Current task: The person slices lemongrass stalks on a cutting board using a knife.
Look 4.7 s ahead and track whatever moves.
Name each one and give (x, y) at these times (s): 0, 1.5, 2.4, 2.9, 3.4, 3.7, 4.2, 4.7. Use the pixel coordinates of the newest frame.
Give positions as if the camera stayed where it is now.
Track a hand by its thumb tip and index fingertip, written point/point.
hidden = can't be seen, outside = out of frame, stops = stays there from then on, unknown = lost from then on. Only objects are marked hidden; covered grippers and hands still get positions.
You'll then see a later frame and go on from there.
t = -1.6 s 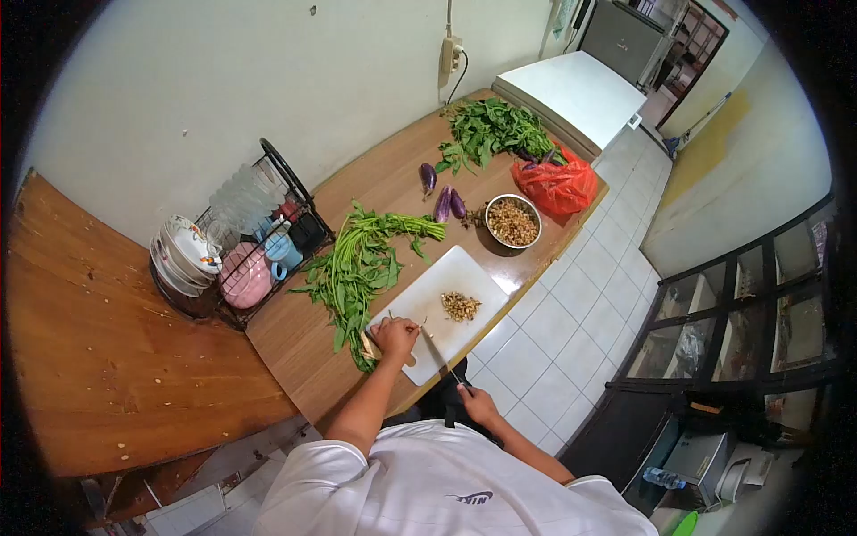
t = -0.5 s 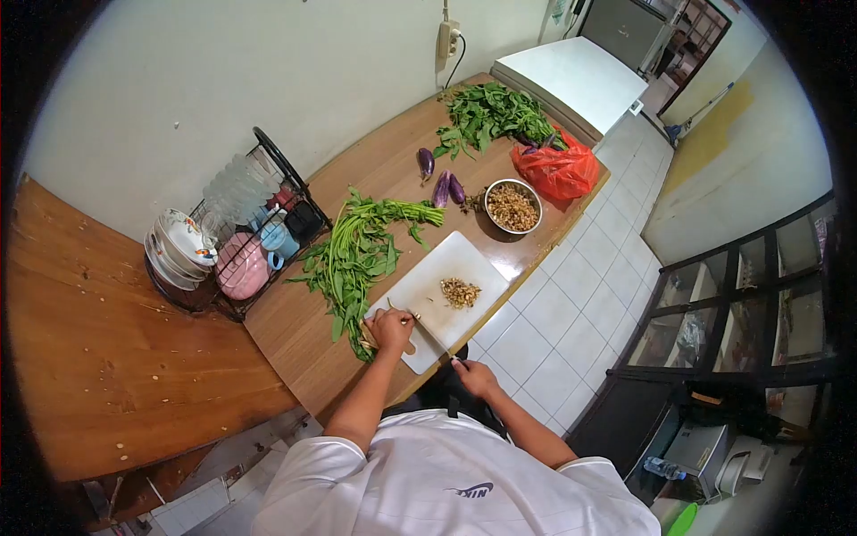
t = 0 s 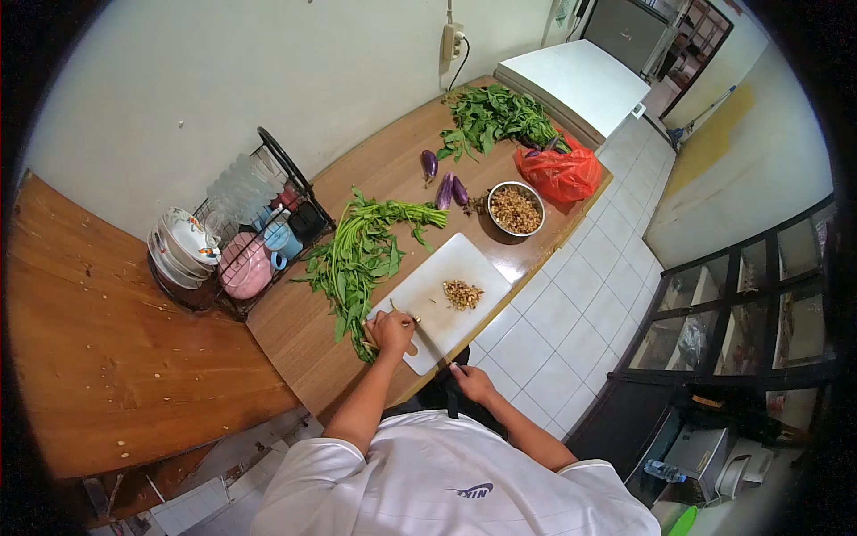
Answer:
kitchen knife: (438, 348) (462, 335) (447, 348) (447, 341) (446, 336) (441, 349) stops
lemongrass stalk: (411, 320) (418, 303) (423, 316) (417, 317) (412, 319) stops
left hand: (413, 323)/(410, 322) (419, 305)/(417, 302) (421, 319)/(419, 317) (420, 319)/(417, 317) (416, 322)/(413, 320) stops
right hand: (453, 365)/(458, 375) (476, 362)/(478, 375) (461, 366)/(465, 375) (461, 355)/(466, 364) (457, 358)/(465, 367) (455, 364)/(461, 373) stops

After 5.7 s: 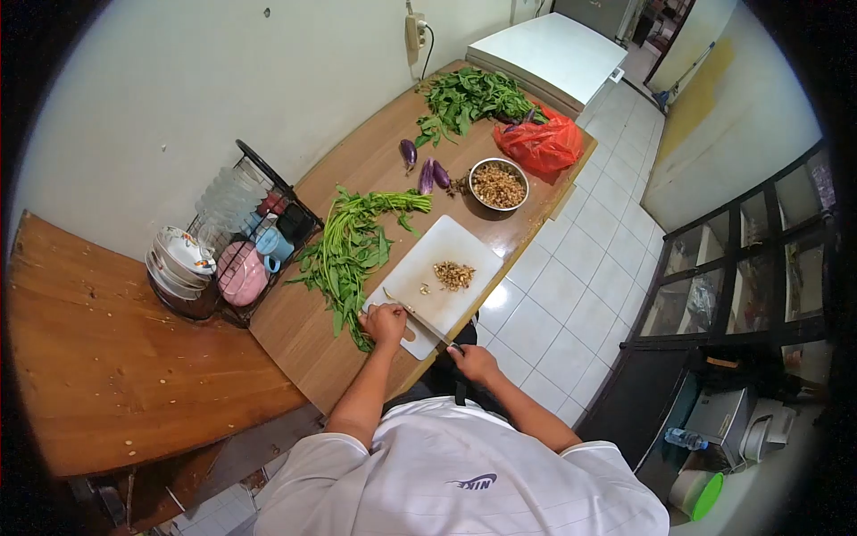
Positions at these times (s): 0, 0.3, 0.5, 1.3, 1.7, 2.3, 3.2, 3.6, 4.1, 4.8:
kitchen knife: (435, 332) (441, 327) (436, 338) (448, 322) (442, 334) (473, 316) (451, 311) (458, 304) (460, 298) (447, 317)
lemongrass stalk: (403, 310) (400, 312) (403, 313) (398, 316) (390, 319) (416, 298) (395, 315) (394, 316) (398, 293) (411, 300)
left hand: (404, 310)/(401, 310) (406, 312)/(404, 312) (410, 320)/(406, 317) (414, 328)/(409, 314) (420, 341)/(417, 335) (445, 302)/(410, 294) (401, 320)/(395, 320) (400, 321)/(393, 318) (401, 296)/(398, 295) (416, 300)/(412, 300)
right hand: (449, 349)/(460, 357) (457, 341)/(465, 351) (452, 352)/(461, 362) (463, 343)/(473, 352) (459, 352)/(469, 358) (487, 338)/(496, 336) (465, 330)/(470, 339) (475, 326)/(478, 341) (478, 323)/(481, 339) (467, 333)/(474, 347)

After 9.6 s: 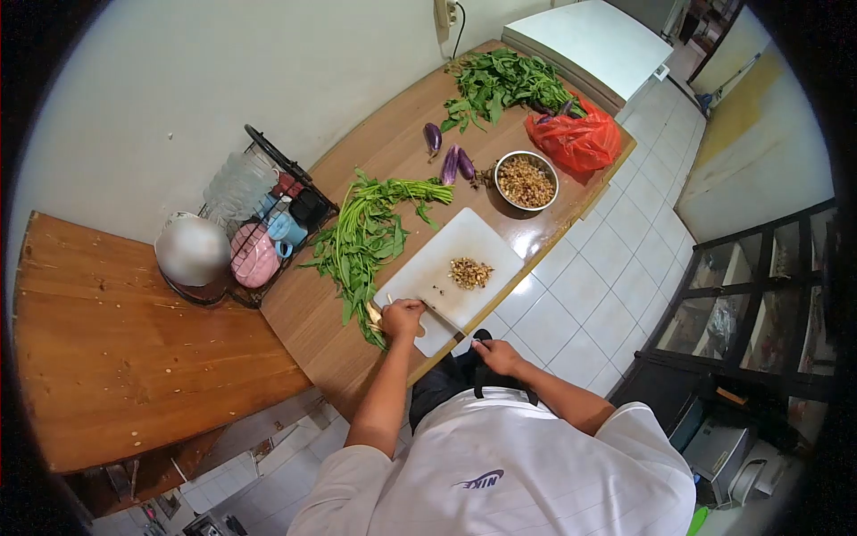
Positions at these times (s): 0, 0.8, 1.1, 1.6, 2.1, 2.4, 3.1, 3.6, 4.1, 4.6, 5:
kitchen knife: (455, 328) (463, 325) (453, 324) (480, 319) (457, 335) (463, 311) (446, 330) (451, 318) (454, 321) (450, 315) (455, 320)
lemongrass stalk: (418, 304) (412, 310) (395, 317) hidden hidden hidden hidden hidden hidden hidden hidden
lemongrass stalk: hidden hidden hidden hidden hidden hidden (386, 303) (419, 290) stops
left hand: (422, 305)/(418, 304) (422, 308)/(419, 304) (402, 313)/(398, 311) (462, 302)/(423, 275) (431, 281)/(425, 279) (391, 320)/(384, 316) (391, 308)/(383, 302) (425, 292)/(420, 280) (424, 293)/(422, 289) stops
right hand: (473, 343)/(481, 354) (483, 346)/(491, 354) (472, 343)/(481, 349) (489, 347)/(500, 347) (471, 358)/(482, 363) (473, 333)/(481, 341) (464, 353)/(470, 368) (466, 343)/(472, 356) (468, 343)/(475, 350) (462, 332)/(471, 342) (466, 341)/(473, 351)

